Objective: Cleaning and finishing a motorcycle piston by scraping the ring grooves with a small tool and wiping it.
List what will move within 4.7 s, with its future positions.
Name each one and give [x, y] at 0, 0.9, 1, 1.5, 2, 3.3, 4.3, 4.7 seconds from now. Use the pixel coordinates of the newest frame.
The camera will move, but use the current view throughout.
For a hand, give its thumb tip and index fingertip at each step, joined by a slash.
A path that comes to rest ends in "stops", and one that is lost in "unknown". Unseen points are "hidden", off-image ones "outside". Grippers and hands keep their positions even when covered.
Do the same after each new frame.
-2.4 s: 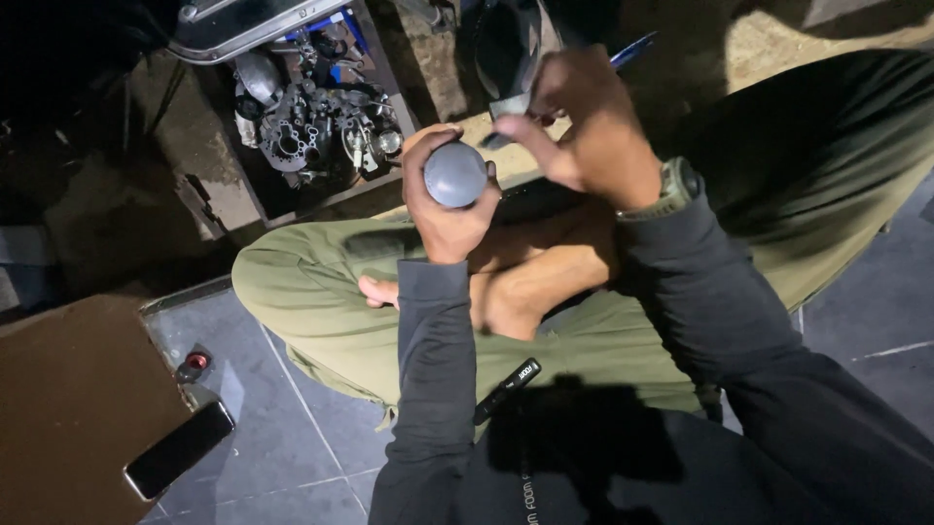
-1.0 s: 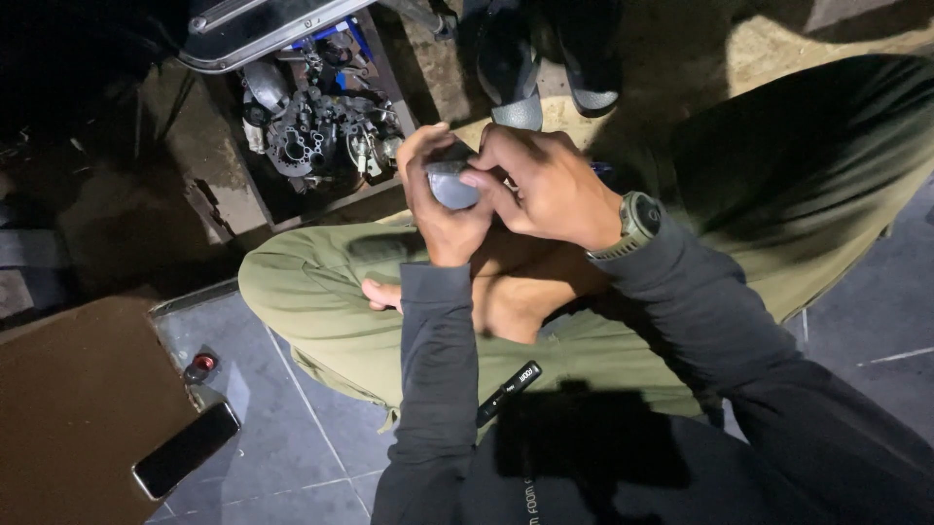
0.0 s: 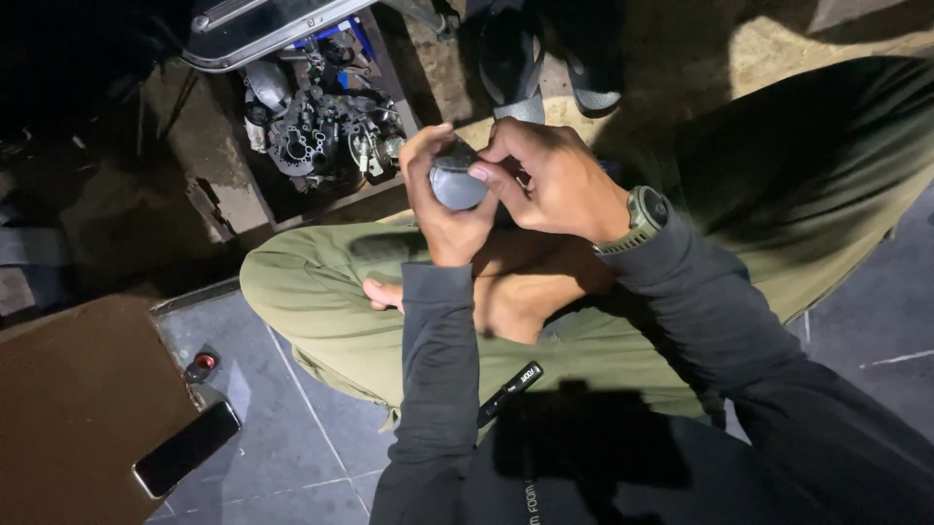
grey metal piston: [457, 179] [424, 178] [428, 176] [433, 175] [442, 172] [451, 171] stops
small blue-handled brush: [525, 165] [530, 162] [527, 161] [527, 162] [529, 164] [527, 164] [551, 157] [526, 168]
left hand: [499, 162]/[452, 142] [465, 159]/[412, 137] [482, 158]/[416, 140] [477, 161]/[423, 134] [489, 160]/[434, 135] [485, 167]/[455, 134] [495, 167]/[446, 133] [495, 176]/[446, 138]
right hand: [485, 169]/[491, 158] [484, 171]/[492, 161] [479, 176]/[489, 165] [478, 174]/[488, 166] [480, 175]/[492, 166] [471, 190]/[484, 183] [502, 158]/[506, 150] [480, 206]/[496, 192]

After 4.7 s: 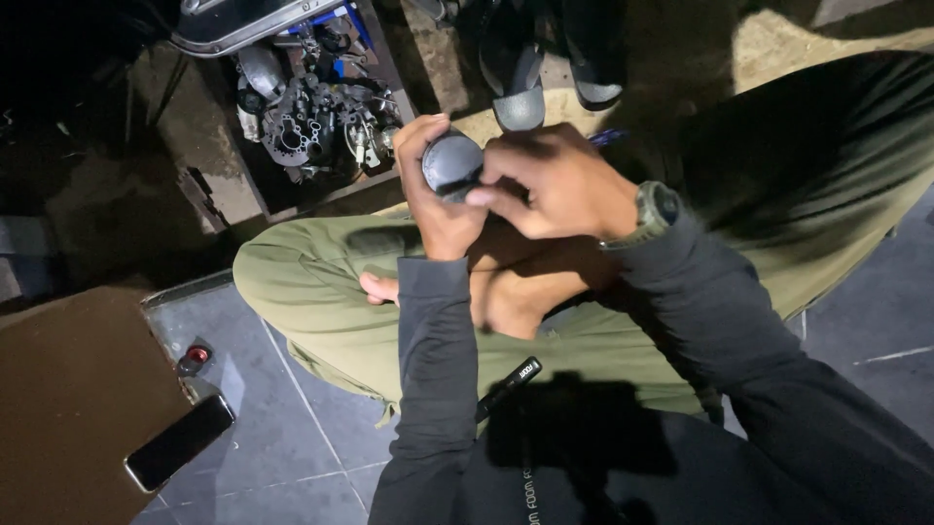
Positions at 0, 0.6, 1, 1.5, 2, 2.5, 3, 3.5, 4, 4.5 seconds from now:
grey metal piston: [452, 165] [452, 164] [457, 163] [460, 163] [459, 166] [465, 167] [486, 174] stops
small blue-handled brush: [528, 160] [531, 141] [542, 123] [532, 133] [531, 129] [541, 111] [564, 94] [599, 68] [607, 62] [592, 76]
left hand: [496, 169]/[447, 130] [510, 177]/[449, 129] [496, 167]/[452, 126] [505, 164]/[461, 122] [501, 178]/[464, 130] [502, 176]/[463, 127] [513, 188]/[483, 132] [509, 187]/[480, 134] stops
right hand: [481, 198]/[498, 184] [463, 189]/[497, 182] [467, 188]/[502, 180] [452, 203]/[494, 196] [456, 192]/[494, 195] [471, 173]/[494, 170] [489, 142]/[533, 150] [512, 109]/[547, 109] [521, 97]/[557, 106] [515, 106]/[541, 104]

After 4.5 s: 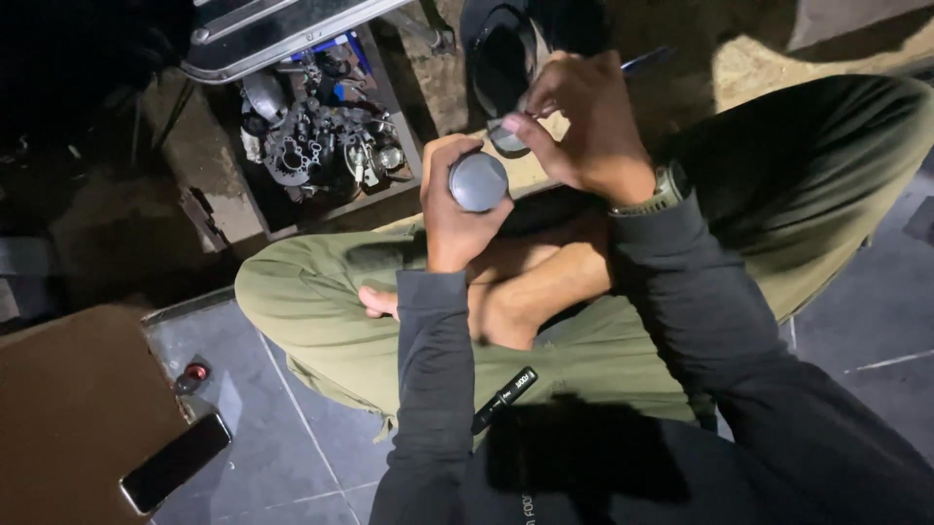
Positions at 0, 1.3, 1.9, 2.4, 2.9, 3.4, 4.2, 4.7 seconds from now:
small blue-handled brush: [581, 90] [565, 107] [567, 102] [553, 115] [534, 128] [533, 126] [591, 92] [615, 81]
right hand: [507, 120]/[532, 118] [486, 136]/[524, 144] [489, 134]/[526, 138] [471, 157]/[510, 156] [446, 187]/[488, 179] [454, 180]/[490, 174] [506, 113]/[540, 121] [532, 91]/[576, 108]

